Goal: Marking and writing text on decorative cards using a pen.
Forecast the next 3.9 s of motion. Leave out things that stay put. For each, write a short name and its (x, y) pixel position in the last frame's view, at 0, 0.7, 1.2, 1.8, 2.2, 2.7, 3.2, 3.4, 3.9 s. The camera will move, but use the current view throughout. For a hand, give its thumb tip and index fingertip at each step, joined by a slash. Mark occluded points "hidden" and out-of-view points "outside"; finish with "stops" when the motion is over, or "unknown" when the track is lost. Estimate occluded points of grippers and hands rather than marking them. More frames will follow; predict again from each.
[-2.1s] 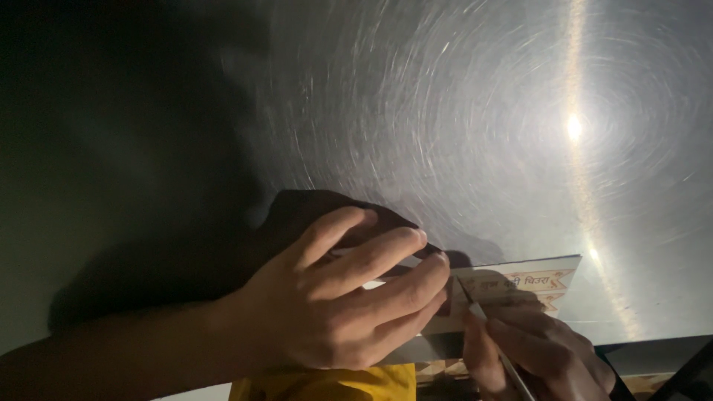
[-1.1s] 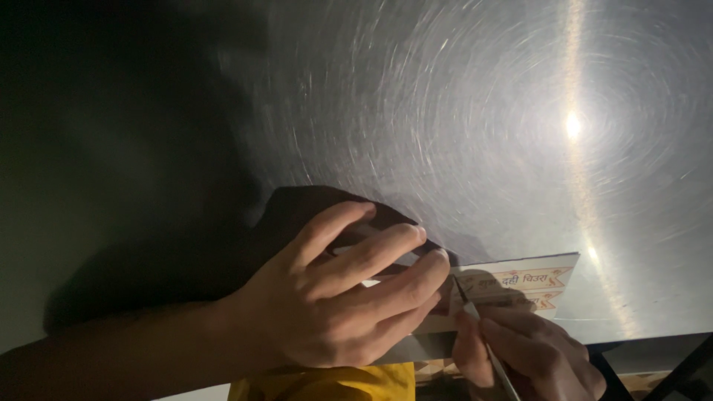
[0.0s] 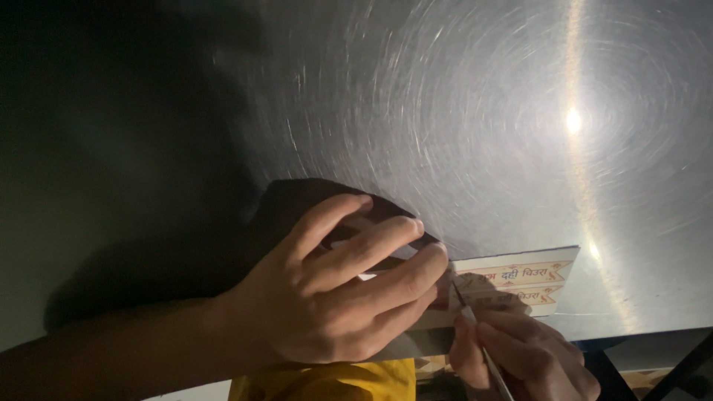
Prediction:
white card printed with decorative banners: (449, 286) (447, 285) (447, 284) (450, 283) (450, 281) (452, 281) (453, 281) (453, 280) (433, 273)
slim silver pen-like craft knife: (482, 344) (480, 347) (479, 349) (478, 354) (476, 354) (476, 358) (474, 363) (474, 363) (518, 367)
left hand: (429, 310)/(422, 282) (429, 303)/(423, 278) (427, 305)/(427, 283) (433, 301)/(431, 279) (435, 302)/(432, 276) (432, 298)/(430, 276) (432, 299)/(430, 277) (432, 300)/(427, 276) (431, 307)/(462, 317)
right hand: (457, 314)/(485, 328) (455, 320)/(482, 332) (452, 324)/(482, 333) (456, 326)/(483, 339) (454, 330)/(483, 342) (453, 337)/(481, 345) (454, 343)/(482, 352) (457, 345)/(484, 352) (512, 361)/(505, 351)

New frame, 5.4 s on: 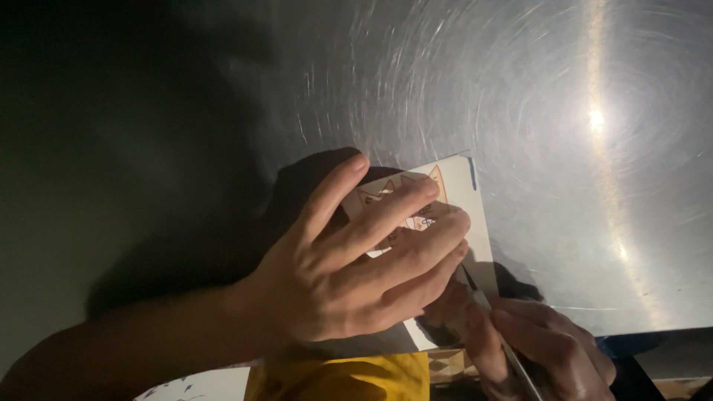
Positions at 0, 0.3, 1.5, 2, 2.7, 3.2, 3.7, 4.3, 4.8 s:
slim silver pen-like craft knife: (501, 338) (495, 338) (489, 339) (486, 340) (491, 344) (509, 342) (513, 343) (520, 344) (511, 348)
left hand: (434, 268)/(444, 256) (432, 267)/(442, 254) (428, 251)/(446, 249) (428, 251)/(444, 247) (425, 254)/(443, 248) (426, 261)/(445, 248) (421, 255)/(448, 247) (420, 258)/(450, 248) (430, 279)/(447, 249)
right hand: (480, 309)/(507, 305) (472, 306)/(498, 305) (466, 309)/(493, 321) (463, 311)/(488, 321) (468, 318)/(493, 320) (478, 330)/(496, 315) (483, 327)/(506, 317) (493, 327)/(512, 319) (484, 322)/(511, 321)

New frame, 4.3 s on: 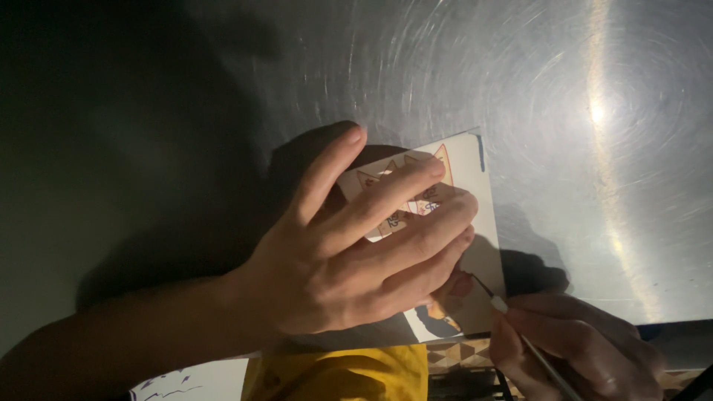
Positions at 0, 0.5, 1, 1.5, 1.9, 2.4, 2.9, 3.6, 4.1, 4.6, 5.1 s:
white card printed with decorative banners: (424, 231) (424, 230) (422, 230) (424, 228) (414, 241) (415, 240) (412, 239) stops
slim silver pen-like craft knife: (524, 339) (515, 342) (506, 342) (509, 342) (511, 339) (507, 336) (503, 338) (515, 341) (516, 341) (516, 341) (510, 343)
left hand: (421, 249)/(453, 239) (431, 271)/(449, 241) (427, 267)/(447, 239) (428, 266)/(451, 241) (416, 259)/(426, 240) (424, 248)/(423, 240) (416, 252)/(418, 242) (422, 252)/(418, 244) (427, 251)/(417, 245) (426, 254)/(422, 242) (422, 257)/(424, 240)
right hand: (495, 320)/(516, 313) (487, 316)/(515, 315) (477, 316)/(505, 316) (483, 312)/(517, 319) (489, 306)/(517, 312) (486, 301)/(511, 311) (479, 299)/(504, 313) (482, 317)/(511, 309) stops

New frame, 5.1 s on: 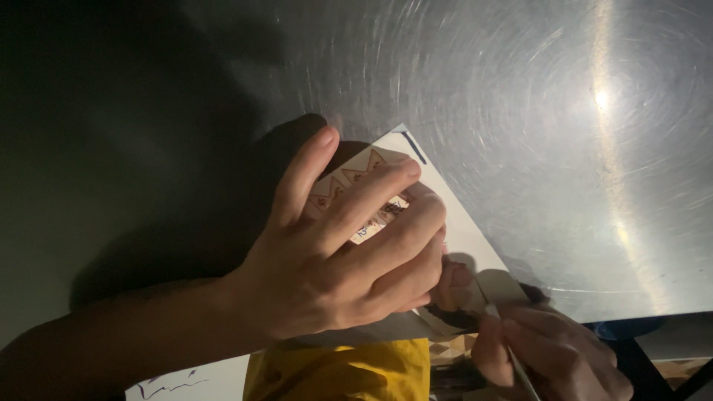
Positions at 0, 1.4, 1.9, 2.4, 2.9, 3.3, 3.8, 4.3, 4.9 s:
white card printed with decorative banners: (400, 236) (401, 235) (402, 233) (402, 229) (411, 213) stops
slim silver pen-like craft knife: (507, 344) (491, 350) (490, 351) (530, 359) (509, 356) (501, 355) stops
left hand: (412, 257)/(414, 240) (424, 275)/(415, 241) (424, 275)/(418, 239) (427, 302)/(437, 250) (425, 279)/(449, 236) (425, 281)/(448, 238) (423, 272)/(449, 240) (421, 280)/(447, 243) (426, 277)/(448, 243)
right hand: (479, 315)/(508, 326) (469, 318)/(498, 333) (468, 320)/(500, 337) (500, 342)/(498, 332) (476, 321)/(510, 324) stops

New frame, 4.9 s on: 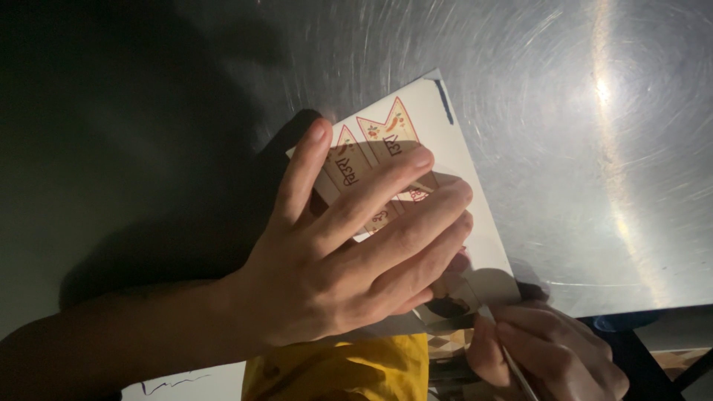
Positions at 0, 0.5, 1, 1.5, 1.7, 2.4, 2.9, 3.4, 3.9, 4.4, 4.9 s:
white card printed with decorative banners: (410, 205) (410, 205) (409, 205) (407, 203) (406, 203) (382, 214) (375, 222) (370, 220) stops
slim silver pen-like craft knife: (502, 346) (498, 349) (486, 350) (478, 353) (476, 354) (511, 345) (499, 329) (490, 322) (490, 322) (492, 323) (494, 327)
left hand: (426, 269)/(448, 234) (427, 271)/(446, 237) (431, 277)/(446, 239) (435, 280)/(446, 239) (435, 280)/(446, 236) (426, 239)/(455, 239) (430, 249)/(436, 233) (430, 244)/(430, 232) stops
right hand: (472, 314)/(503, 324) (471, 312)/(504, 331) (461, 317)/(493, 336) (455, 319)/(489, 340) (457, 322)/(488, 340) (484, 323)/(496, 312) (475, 295)/(506, 299) (468, 280)/(498, 290) (465, 281)/(494, 294) (467, 278)/(497, 295) (468, 284)/(497, 299)

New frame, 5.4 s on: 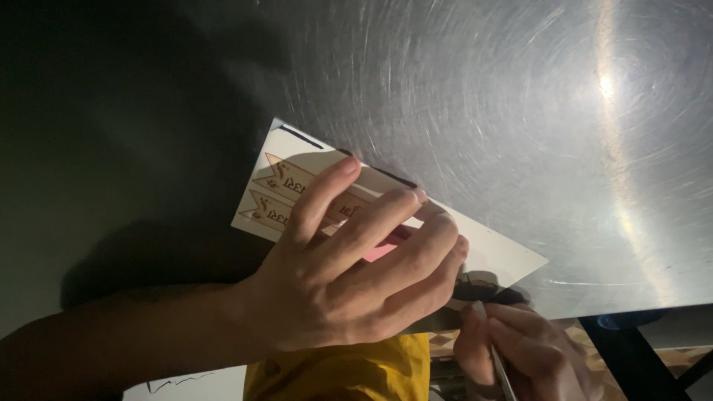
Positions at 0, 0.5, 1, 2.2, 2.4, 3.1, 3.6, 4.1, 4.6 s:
white card printed with decorative banners: (380, 235) (379, 235) (381, 235) (453, 198) (474, 192) (464, 187) (461, 189) stops
slim silver pen-like craft knife: (492, 344) (492, 345) (492, 347) (505, 371) (497, 374) (473, 358) stops
left hand: (433, 259)/(441, 251) (433, 258)/(440, 252) (433, 261)/(440, 251) (436, 275)/(467, 259) (429, 285)/(462, 263) (414, 281)/(446, 254) (417, 283)/(445, 254) (417, 283)/(442, 254) (408, 280)/(443, 256)
right hand: (461, 310)/(494, 318) (463, 310)/(495, 320) (467, 309)/(498, 323) (476, 339)/(505, 348) (465, 335)/(499, 345) (442, 325)/(471, 333) (436, 322)/(465, 329) stops

